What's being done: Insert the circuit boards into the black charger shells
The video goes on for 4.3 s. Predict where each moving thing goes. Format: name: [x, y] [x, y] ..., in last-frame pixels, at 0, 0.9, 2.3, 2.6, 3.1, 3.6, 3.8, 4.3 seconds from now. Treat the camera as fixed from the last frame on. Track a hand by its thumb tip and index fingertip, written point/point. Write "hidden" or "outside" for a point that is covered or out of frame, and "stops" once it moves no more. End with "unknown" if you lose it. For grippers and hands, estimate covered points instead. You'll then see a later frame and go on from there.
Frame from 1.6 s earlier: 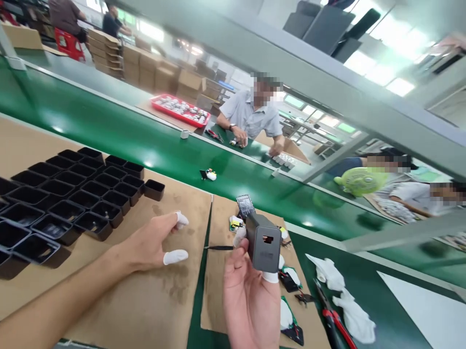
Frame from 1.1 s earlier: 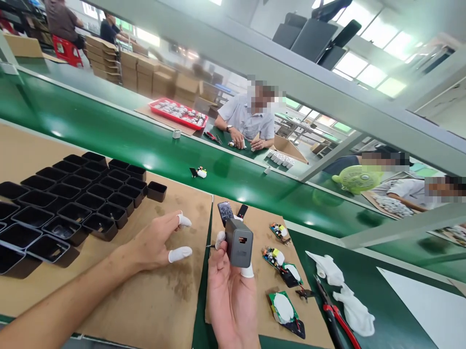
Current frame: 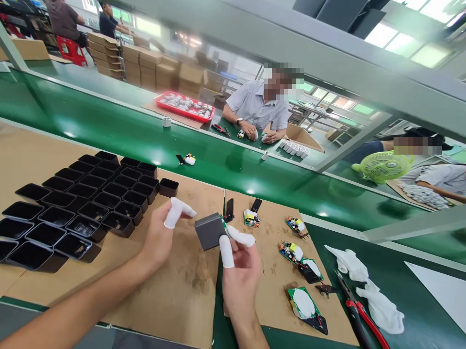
black charger shell with circuit board: [210, 232] [232, 260] [204, 228] [204, 226] [203, 231] stops
black tweezers: [238, 247] [238, 247] [242, 239] [249, 236] [253, 248] [259, 252] [255, 252] [246, 256]
left hand: [186, 202]/[193, 216] [213, 279]/[210, 251] [218, 241]/[200, 225] [218, 244]/[199, 225] [215, 243]/[197, 229] [217, 245]/[198, 232] [214, 242]/[197, 230] [212, 239]/[199, 226]
right hand: [222, 239]/[223, 233] [248, 264]/[241, 257] [234, 236]/[233, 244] [235, 236]/[235, 237] [230, 246]/[225, 244] [225, 246]/[222, 248] [226, 245]/[220, 243] [218, 244]/[209, 230]

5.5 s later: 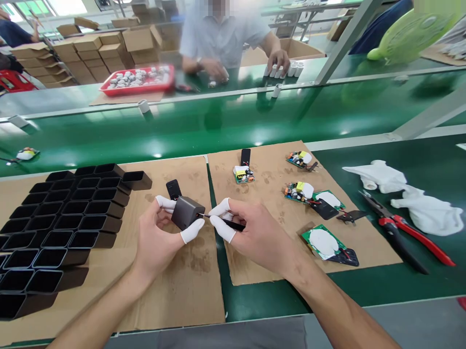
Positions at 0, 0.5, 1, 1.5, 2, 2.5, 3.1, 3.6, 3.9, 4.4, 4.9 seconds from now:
black charger shell with circuit board: [187, 213] [187, 212] [188, 214] [185, 211] [186, 211] [187, 213] [187, 213] [187, 214] [189, 213] [189, 214] [180, 205]
black tweezers: [227, 222] [225, 222] [224, 224] [224, 223] [224, 222] [223, 223] [223, 224] [222, 224] [222, 223] [224, 223] [241, 202]
left hand: [201, 221]/[182, 212] [199, 217]/[181, 210] [198, 217]/[181, 210] [197, 216]/[178, 211] [197, 217]/[179, 211] [199, 219]/[180, 211] [198, 218]/[179, 211] [198, 217]/[179, 210] [196, 218]/[181, 209] [196, 219]/[180, 211] [187, 208]/[171, 201]
right hand: [215, 220]/[210, 227] [214, 219]/[211, 223] [215, 222]/[205, 218] [215, 222]/[217, 226] [216, 222]/[217, 227] [213, 221]/[215, 226] [214, 222]/[216, 226] [212, 221]/[204, 217] [210, 220]/[202, 222] [208, 220]/[198, 217] [232, 201]/[228, 203]

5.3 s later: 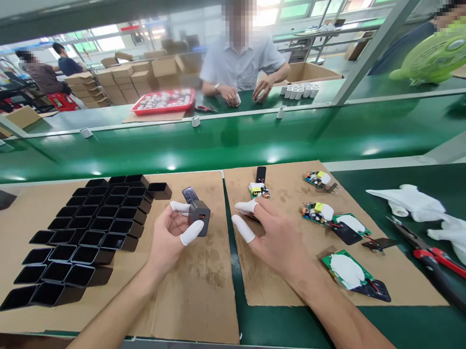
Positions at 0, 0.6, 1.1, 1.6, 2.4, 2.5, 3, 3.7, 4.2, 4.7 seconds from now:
black charger shell with circuit board: [199, 218] [208, 229] [211, 238] [212, 234] [207, 234] [208, 233] [200, 242] [193, 249] [190, 258] [191, 257]
left hand: [205, 222]/[189, 212] [197, 225]/[196, 216] [214, 251]/[218, 232] [218, 245]/[216, 238] [216, 243]/[211, 239] [214, 243]/[212, 233] [185, 211]/[189, 199] [185, 217]/[192, 204] [184, 213]/[190, 205] [188, 213]/[192, 205]
right hand: [237, 216]/[235, 212] [215, 234]/[211, 223] [216, 234]/[208, 216] [215, 236]/[206, 224] [219, 238]/[207, 243] [221, 242]/[207, 243] [213, 249]/[192, 244] [206, 256]/[188, 255] [203, 266]/[186, 266] [201, 262]/[189, 262]

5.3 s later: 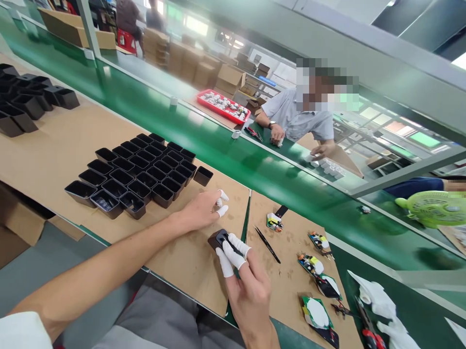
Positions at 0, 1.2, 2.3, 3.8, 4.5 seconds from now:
black charger shell with circuit board: [219, 240] [258, 234] [234, 216] [233, 215] [221, 214]
black tweezers: [268, 245] [268, 245] [268, 245] [268, 245] [262, 232]
left hand: [224, 206]/[226, 202] [227, 209]/[229, 207] [226, 221]/[234, 207] [233, 228]/[234, 213] [229, 209]/[228, 205]
right hand: [224, 254]/[216, 241] [264, 232]/[253, 225] [249, 214]/[247, 208] [246, 225]/[247, 219] [265, 233]/[265, 239]

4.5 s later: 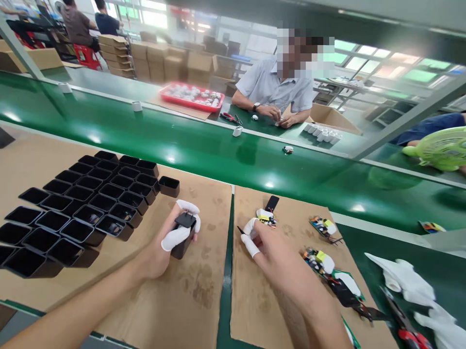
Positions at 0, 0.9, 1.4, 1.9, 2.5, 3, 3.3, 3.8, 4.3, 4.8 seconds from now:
black charger shell with circuit board: [183, 235] [188, 226] [192, 229] [192, 229] [195, 231] [195, 234] [195, 234] [179, 219] [175, 227] [238, 147]
black tweezers: [247, 238] [220, 252] [217, 250] [216, 251] [216, 252] [223, 258] [223, 258] [223, 234] [237, 253] [237, 253]
left hand: [190, 227]/[194, 219] [192, 227]/[193, 231] [194, 228]/[194, 233] [192, 229]/[194, 231] [193, 230]/[195, 232] [190, 225]/[193, 234] [190, 224]/[193, 235] [177, 203]/[188, 221] [188, 219]/[197, 215] [178, 209]/[187, 208]
right hand: [250, 239]/[249, 248] [223, 244]/[226, 272] [221, 245]/[230, 278] [224, 246]/[231, 281] [221, 249]/[227, 280] [221, 247]/[225, 276] [217, 247]/[209, 264] [224, 231]/[222, 239] [204, 243]/[195, 244] [219, 169]/[221, 165]

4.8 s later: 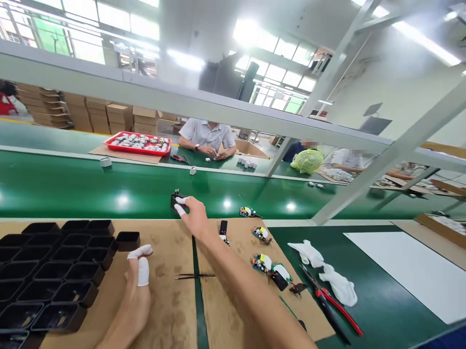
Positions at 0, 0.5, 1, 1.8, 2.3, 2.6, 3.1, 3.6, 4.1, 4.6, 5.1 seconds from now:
black charger shell with circuit board: [176, 201] [160, 200] [160, 200] [160, 200] [126, 198] [128, 196] [188, 211] [185, 252] [189, 218] [172, 193] [162, 200]
circuit board with black end cap: [248, 212] [248, 212] [222, 201] [218, 193] [215, 288] [217, 283] [220, 277] [213, 265] [209, 262] [238, 251] [254, 275]
left hand: [139, 257]/[148, 253] [145, 262]/[151, 251] [148, 261]/[155, 251] [137, 243]/[137, 236] [131, 192]/[124, 186] [129, 187]/[120, 183] [180, 197]/[169, 193] [170, 241]/[175, 227] [189, 210]/[185, 204] [178, 190]/[170, 182] [134, 247]/[131, 244]
right hand: [173, 207]/[175, 202] [201, 204]/[204, 198] [222, 207]/[224, 201] [213, 198]/[215, 193] [205, 290]/[203, 270] unknown

